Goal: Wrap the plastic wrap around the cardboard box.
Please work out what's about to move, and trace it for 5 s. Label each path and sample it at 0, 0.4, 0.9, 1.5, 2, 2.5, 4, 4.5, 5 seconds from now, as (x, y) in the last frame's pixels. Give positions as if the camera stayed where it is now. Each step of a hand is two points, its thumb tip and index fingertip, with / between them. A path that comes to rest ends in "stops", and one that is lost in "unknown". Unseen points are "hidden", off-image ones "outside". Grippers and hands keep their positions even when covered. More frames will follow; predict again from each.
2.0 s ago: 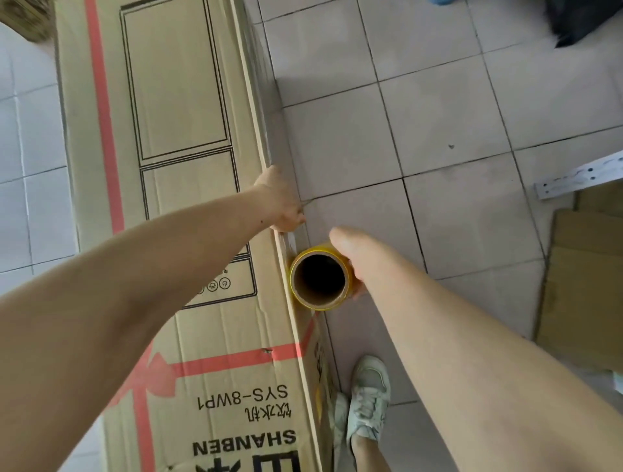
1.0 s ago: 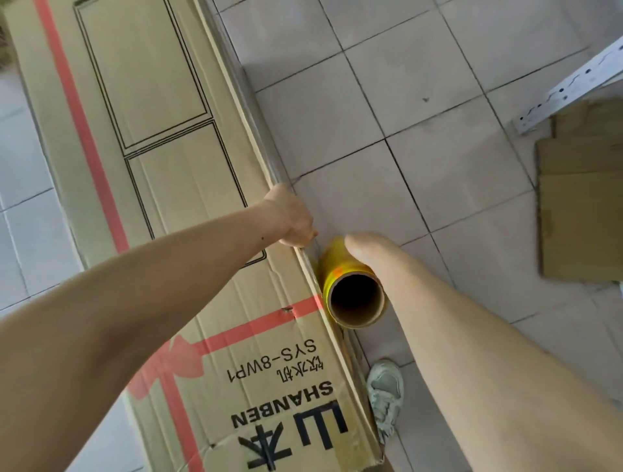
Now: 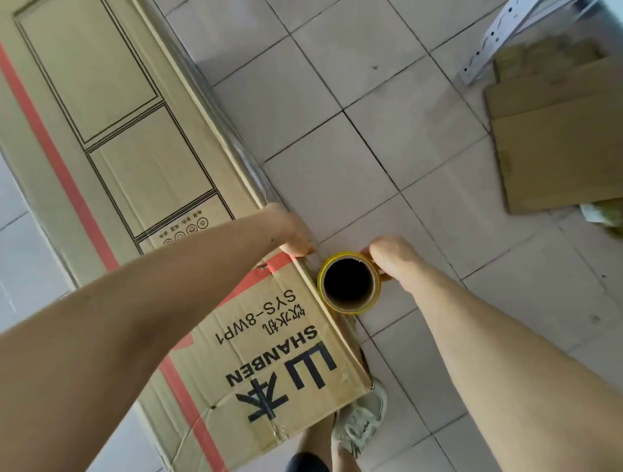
yellow roll of plastic wrap: (349, 282) (364, 307) (391, 342) (392, 347) (379, 409) (374, 419) (276, 468) outside outside
left hand: (318, 244)/(298, 238) (309, 249)/(290, 243) (309, 254)/(291, 241) (335, 287)/(320, 263) (346, 281)/(314, 280) (389, 366)/(345, 351) (398, 401)/(380, 374) (332, 394)/(345, 363) (276, 460)/(278, 412)
right hand: (371, 250)/(360, 261) (336, 280)/(364, 292) (411, 342)/(403, 364) (377, 323)/(394, 337) (396, 402)/(359, 417) (386, 375)/(372, 408) outside outside outside

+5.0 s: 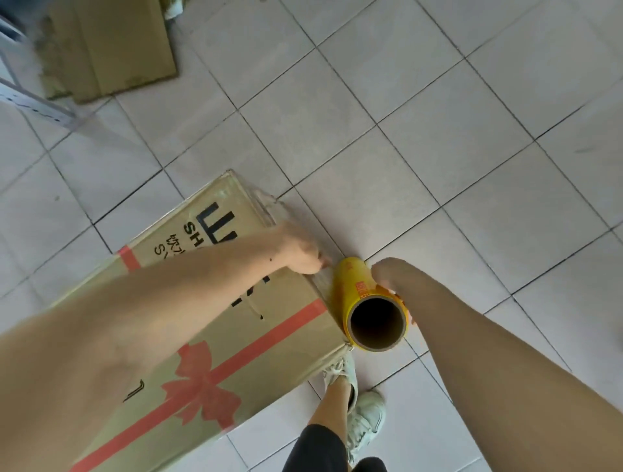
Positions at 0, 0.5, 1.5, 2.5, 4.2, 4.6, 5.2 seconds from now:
yellow roll of plastic wrap: (368, 305) (396, 354) (316, 408) (266, 451) outside outside outside
left hand: (330, 259)/(302, 261) (338, 270)/(298, 270) (373, 320)/(331, 321) (350, 360)/(364, 316) (256, 413)/(240, 400) (256, 431)/(240, 397) (204, 440)/(203, 417)
right hand: (381, 275)/(375, 284) (411, 344)/(398, 371) (339, 406)/(306, 419) (285, 461)/(255, 450) (211, 460)/(200, 469) outside outside

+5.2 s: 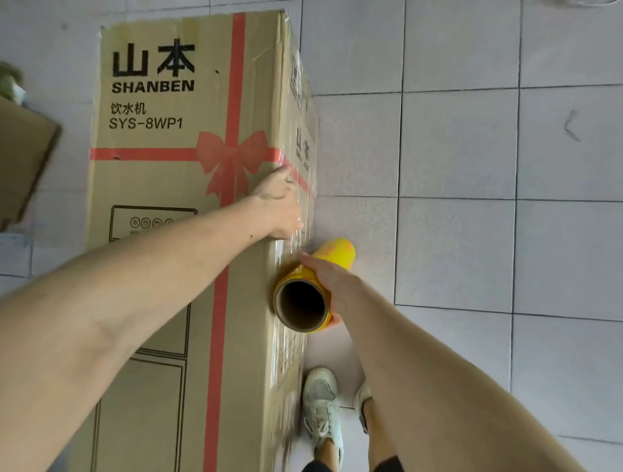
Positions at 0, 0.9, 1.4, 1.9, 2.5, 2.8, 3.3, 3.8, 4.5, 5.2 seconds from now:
yellow roll of plastic wrap: (313, 286) (306, 342) (324, 404) (305, 399) (305, 465) (300, 466) outside outside outside outside
left hand: (293, 223)/(279, 220) (307, 270)/(280, 266) (311, 261)/(286, 260) unknown
right hand: (296, 244)/(308, 276) (307, 300)/(313, 312) (345, 407)/(310, 419) (324, 362)/(322, 364) outside/(298, 471) (330, 467)/(322, 463) outside outside outside outside

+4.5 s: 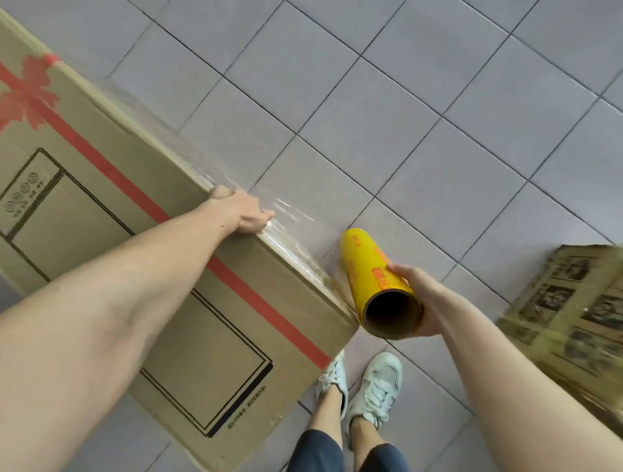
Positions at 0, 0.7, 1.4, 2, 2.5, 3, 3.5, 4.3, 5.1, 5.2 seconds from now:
yellow roll of plastic wrap: (377, 285) (386, 310) (364, 367) (338, 395) (328, 399) (296, 434) (289, 429) outside (189, 471) outside
left hand: (268, 211)/(246, 213) (342, 264)/(311, 270) (362, 291)/(332, 285) (372, 304)/(342, 298) (369, 299)/(350, 292) (368, 302)/(346, 298) (326, 362)/(329, 337) (301, 427)/(295, 386) outside/(264, 432) outside/(244, 444)
right hand: (380, 268)/(385, 300) (365, 290)/(388, 312) (388, 373)/(381, 377) (355, 383)/(325, 406) (353, 371)/(349, 385) (316, 439)/(275, 446) (290, 398)/(304, 415) (269, 450)/(273, 462) outside outside

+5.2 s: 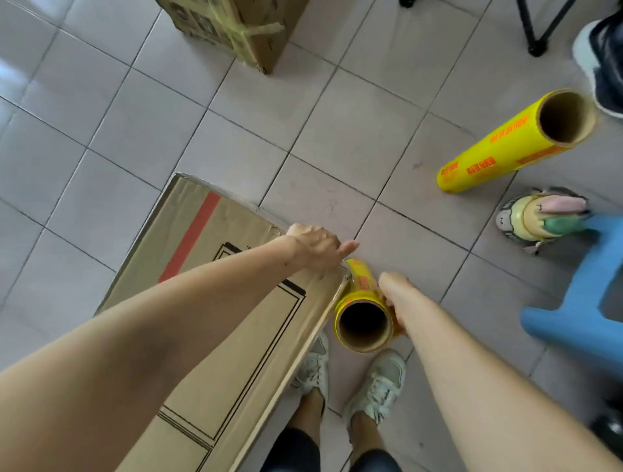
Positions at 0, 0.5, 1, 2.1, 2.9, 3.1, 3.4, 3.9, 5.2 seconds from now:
yellow roll of plastic wrap: (363, 310) (345, 359) (334, 360) (298, 411) (273, 461) (270, 453) outside outside outside
left hand: (358, 244)/(328, 260) (354, 242)/(327, 248) (366, 289)/(365, 265) (331, 343)/(314, 317) (306, 379)/(306, 347) (294, 394)/(293, 364) (302, 395)/(303, 364) (295, 415)/(308, 375) outside/(243, 470)
right hand: (379, 280)/(373, 292) (364, 355)/(328, 376) (364, 337)/(352, 348) (316, 375)/(318, 378) (302, 464)/(292, 464) (288, 425)/(294, 419) outside outside outside

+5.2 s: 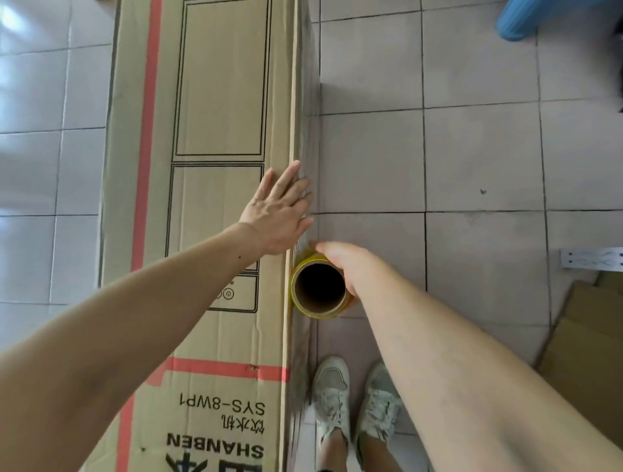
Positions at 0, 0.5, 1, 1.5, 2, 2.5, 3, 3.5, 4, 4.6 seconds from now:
yellow roll of plastic wrap: (320, 284) (325, 341) (319, 347) (319, 405) (316, 407) (320, 467) (312, 465) outside outside outside
left hand: (311, 217)/(310, 192) (312, 217)/(312, 191) (308, 269)/(306, 254) (301, 271)/(298, 254) (316, 306)/(297, 284) (316, 306)/(290, 285) (326, 393)/(287, 387) (322, 386)/(287, 374) (314, 470)/(283, 428) (313, 466)/(288, 433)
right hand: (309, 242)/(319, 268) (345, 339)/(313, 362) (301, 308)/(316, 332) (335, 424)/(317, 421) (318, 366)/(333, 367) outside (320, 425)/(330, 418) outside outside outside

